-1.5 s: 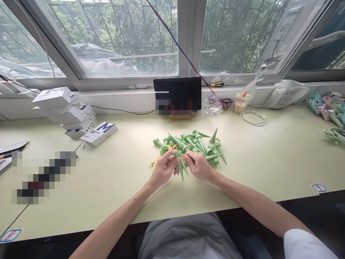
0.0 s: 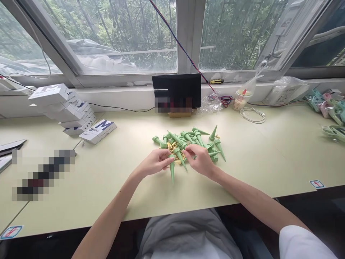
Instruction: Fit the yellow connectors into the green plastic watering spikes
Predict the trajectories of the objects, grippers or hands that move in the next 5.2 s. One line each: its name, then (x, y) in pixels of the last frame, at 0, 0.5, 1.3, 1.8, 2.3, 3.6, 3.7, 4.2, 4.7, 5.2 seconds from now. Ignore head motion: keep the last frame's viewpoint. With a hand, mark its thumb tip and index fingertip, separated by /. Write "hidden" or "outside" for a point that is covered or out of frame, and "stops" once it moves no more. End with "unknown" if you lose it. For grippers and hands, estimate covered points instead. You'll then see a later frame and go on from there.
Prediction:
small yellow connector: hidden hidden hidden hidden (166, 152) (177, 157) (178, 157) (179, 156) stops
left hand: (176, 159)/(171, 164) (178, 163)/(169, 167) (166, 147)/(165, 147) (168, 150)/(170, 144) (167, 153)/(169, 154) (179, 158)/(175, 162) (180, 158)/(177, 161) (178, 156)/(177, 157) (177, 154)/(176, 159) (177, 152)/(175, 160)
right hand: (185, 151)/(186, 156) (183, 157)/(180, 154) (185, 150)/(184, 152) (185, 150)/(184, 153) (184, 151)/(184, 154) (182, 156)/(179, 153) (182, 157)/(178, 156) stops

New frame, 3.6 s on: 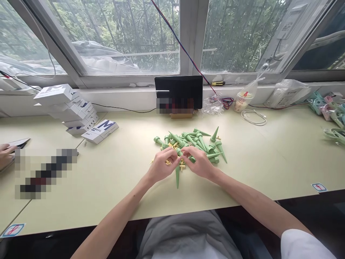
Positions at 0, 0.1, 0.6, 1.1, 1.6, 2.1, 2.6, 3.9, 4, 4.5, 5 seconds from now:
green plastic watering spike: (177, 172) (177, 172) (177, 172) (177, 172) (177, 172) (177, 172) (177, 172) (172, 163) (172, 162) (168, 154) (169, 153)
small yellow connector: (178, 158) (180, 157) (180, 157) (180, 154) (180, 154) (183, 150) (184, 149) (184, 150) (184, 149) hidden hidden
left hand: (180, 158)/(177, 162) (181, 159)/(178, 162) (180, 157)/(178, 158) (179, 155)/(178, 160) (178, 153)/(177, 161) (176, 151)/(172, 162) (180, 159)/(177, 163) (182, 161)/(181, 160) (181, 160)/(181, 157) (171, 147)/(168, 146) (171, 147)/(167, 146)

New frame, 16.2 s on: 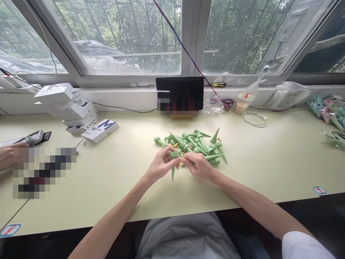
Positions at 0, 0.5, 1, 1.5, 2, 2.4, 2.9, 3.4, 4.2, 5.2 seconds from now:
right hand: (182, 160)/(185, 167) (182, 161)/(183, 162) (183, 160)/(186, 166) (184, 159)/(186, 167) (182, 160)/(183, 160) (183, 159)/(184, 161) (185, 158)/(185, 162) stops

